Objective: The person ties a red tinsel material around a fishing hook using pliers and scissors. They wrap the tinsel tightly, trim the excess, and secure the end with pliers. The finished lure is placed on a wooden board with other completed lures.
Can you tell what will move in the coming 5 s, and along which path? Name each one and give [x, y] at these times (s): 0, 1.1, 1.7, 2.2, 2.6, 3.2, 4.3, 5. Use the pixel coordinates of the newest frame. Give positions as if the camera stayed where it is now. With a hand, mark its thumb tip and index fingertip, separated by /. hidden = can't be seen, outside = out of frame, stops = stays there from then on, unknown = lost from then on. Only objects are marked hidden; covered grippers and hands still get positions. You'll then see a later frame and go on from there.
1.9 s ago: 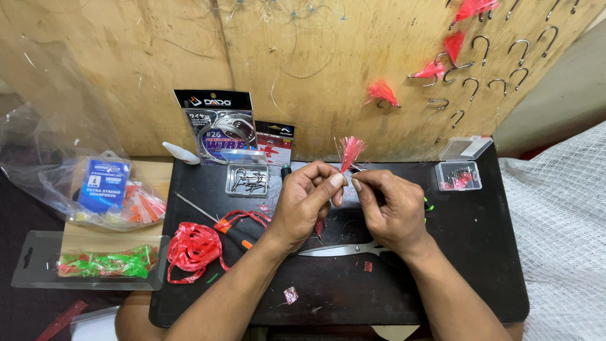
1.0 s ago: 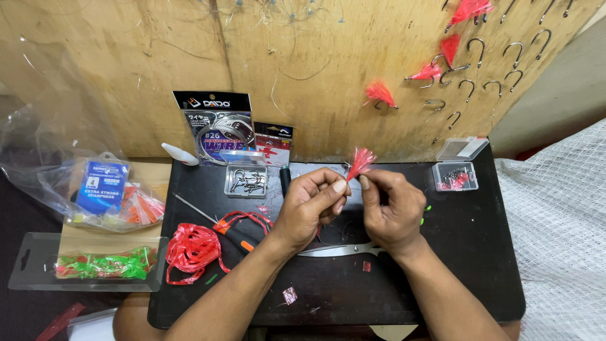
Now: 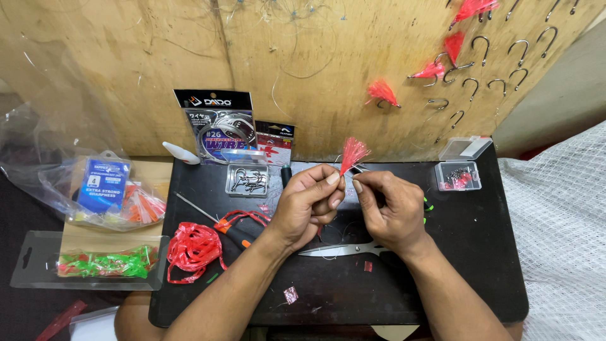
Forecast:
red tinsel fishing lure: [351, 155] [349, 153] [350, 154] [351, 155] [358, 162] [356, 157] [356, 160] [362, 166]
left hand: [336, 174]/[344, 182] [336, 174]/[343, 182] [337, 174]/[343, 181] [341, 177]/[344, 180] [345, 181]/[349, 187] [343, 178]/[350, 185] [341, 178]/[346, 189] [346, 182]/[352, 192]
right hand: [356, 180]/[352, 180] [383, 165]/[380, 165] [355, 180]/[352, 180] [356, 181]/[353, 182] [359, 178]/[356, 177] [382, 166]/[381, 167] [357, 180]/[354, 180] [378, 169]/[373, 167]

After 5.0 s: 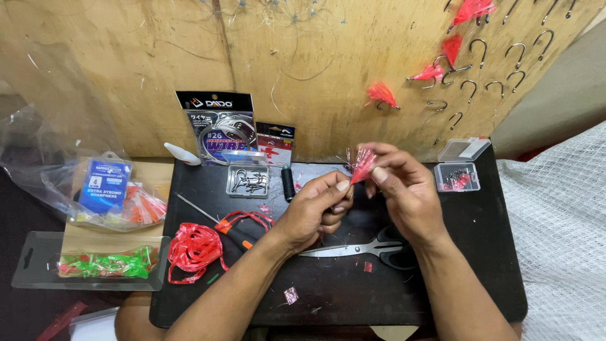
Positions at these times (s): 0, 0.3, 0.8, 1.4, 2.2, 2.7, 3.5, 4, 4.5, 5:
red tinsel fishing lure: [362, 167] [362, 167] [362, 168] [349, 154] [366, 167] [351, 154] [353, 157] [354, 157] [351, 155] [358, 162]
left hand: [346, 182]/[352, 192] [352, 184]/[350, 183] [349, 185]/[350, 187] [337, 174]/[341, 177] [352, 189]/[351, 192] [338, 174]/[342, 179] [341, 177]/[344, 180] [341, 177]/[345, 181] [339, 176]/[343, 179] [346, 183]/[346, 185]
right hand: [377, 169]/[373, 168] [369, 166]/[367, 165] [371, 164]/[372, 163] [354, 177]/[353, 176] [389, 156]/[390, 155] [359, 174]/[357, 175] [354, 178]/[353, 179] [388, 159]/[387, 158] [356, 178]/[354, 179] [362, 173]/[361, 174]

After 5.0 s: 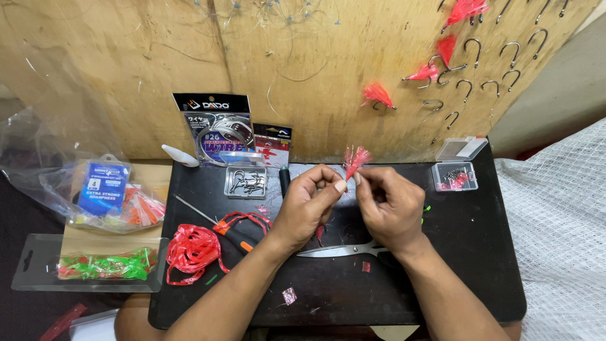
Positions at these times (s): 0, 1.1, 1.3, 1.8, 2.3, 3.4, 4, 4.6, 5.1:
red tinsel fishing lure: [355, 162] [354, 162] [351, 162] [335, 150] [360, 169] [356, 166] [364, 175] [363, 182] [366, 188]
left hand: [344, 183]/[343, 185] [340, 178]/[341, 180] [340, 179]/[341, 180] [331, 172]/[331, 170] [343, 181]/[344, 181] [334, 173]/[333, 170] [344, 180]/[346, 176] [342, 182]/[345, 178] [345, 191]/[350, 188]
right hand: [359, 174]/[357, 174] [353, 177]/[352, 181] [352, 177]/[351, 181] [342, 198]/[342, 192] [337, 182]/[336, 186] [359, 181]/[377, 142] [384, 163]/[363, 157] [379, 181]/[378, 177] [383, 189]/[386, 184]

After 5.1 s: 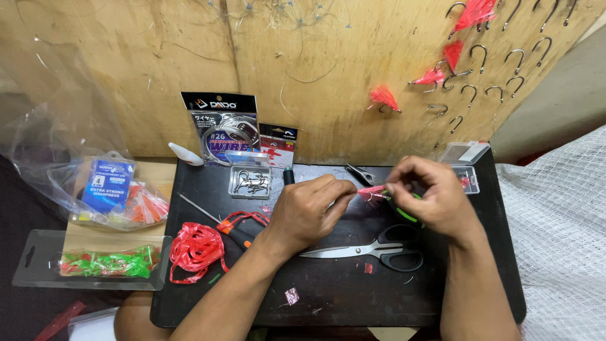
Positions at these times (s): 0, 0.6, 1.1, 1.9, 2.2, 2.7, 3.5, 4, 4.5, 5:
red tinsel fishing lure: [371, 190] [370, 183] [366, 180] [364, 180] [363, 179] [358, 185] [366, 178] [368, 185] [359, 180] [357, 186]
left hand: [351, 193]/[355, 190] [349, 190]/[352, 187] [347, 187]/[351, 183] [348, 183]/[350, 182] [346, 183]/[347, 184] [339, 179]/[335, 198] [352, 182]/[358, 175] [350, 185]/[354, 180] [340, 179]/[346, 185] [334, 170]/[327, 204]
right hand: [387, 192]/[390, 187] [397, 173]/[400, 155] [381, 179]/[384, 153] [371, 181]/[368, 174] [370, 179]/[369, 173] [368, 185]/[368, 179] [376, 175]/[376, 172] [348, 221]/[354, 158] [371, 184]/[370, 175] [367, 188]/[369, 183]

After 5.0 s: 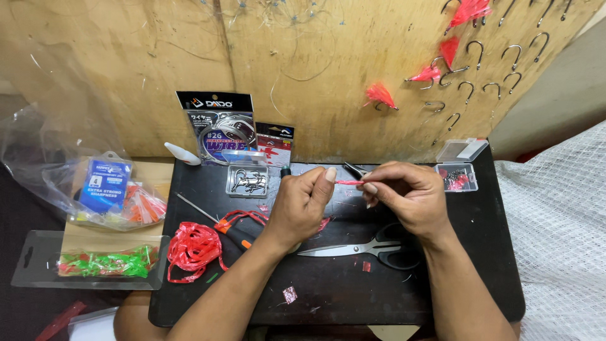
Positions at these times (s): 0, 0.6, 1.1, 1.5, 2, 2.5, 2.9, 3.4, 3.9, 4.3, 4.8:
red tinsel fishing lure: [353, 184] [360, 184] [358, 179] [356, 178] [361, 177] [356, 176] [359, 172] [365, 184] [355, 169] [355, 181] [360, 174]
left hand: [331, 168]/[324, 202] [335, 173]/[321, 203] [336, 173]/[331, 194] [336, 174]/[333, 195] [342, 182]/[332, 194] [341, 181]/[336, 187] [339, 180]/[336, 186] [344, 186]/[340, 192] [333, 177]/[332, 181] [341, 185]/[343, 189] [336, 180]/[335, 182]
right hand: [364, 186]/[366, 180] [359, 186]/[357, 180] [354, 212]/[375, 137] [364, 180]/[364, 172] [361, 195]/[379, 130] [370, 177]/[369, 168] [396, 158]/[385, 133] [363, 191]/[362, 179] [395, 157]/[393, 150] [365, 178]/[358, 175] [379, 171]/[384, 164]

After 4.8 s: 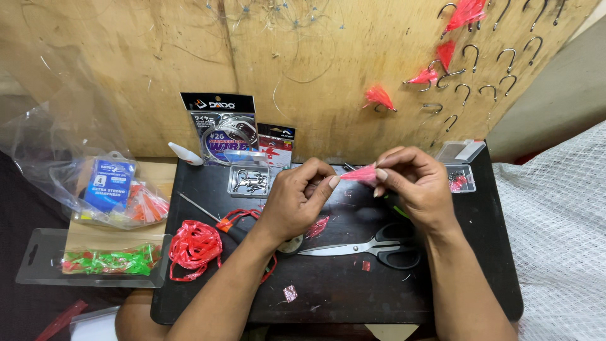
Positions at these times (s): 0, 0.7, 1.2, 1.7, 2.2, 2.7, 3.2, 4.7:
red tinsel fishing lure: [361, 174] [358, 181] [354, 189] [360, 178] [359, 180] [363, 174] [365, 176] [354, 179]
left hand: [337, 180]/[336, 182] [340, 183]/[340, 191] [338, 183]/[332, 200] [344, 188]/[339, 178] [342, 182]/[344, 183] [338, 179]/[337, 178] [341, 183]/[345, 174] [343, 184]/[346, 178]
right hand: [379, 171]/[384, 165] [362, 184]/[361, 176] [364, 188]/[362, 182] [370, 177]/[368, 171] [370, 180]/[370, 173] [453, 138]/[456, 136] [362, 188]/[364, 156] [361, 179]/[359, 182]

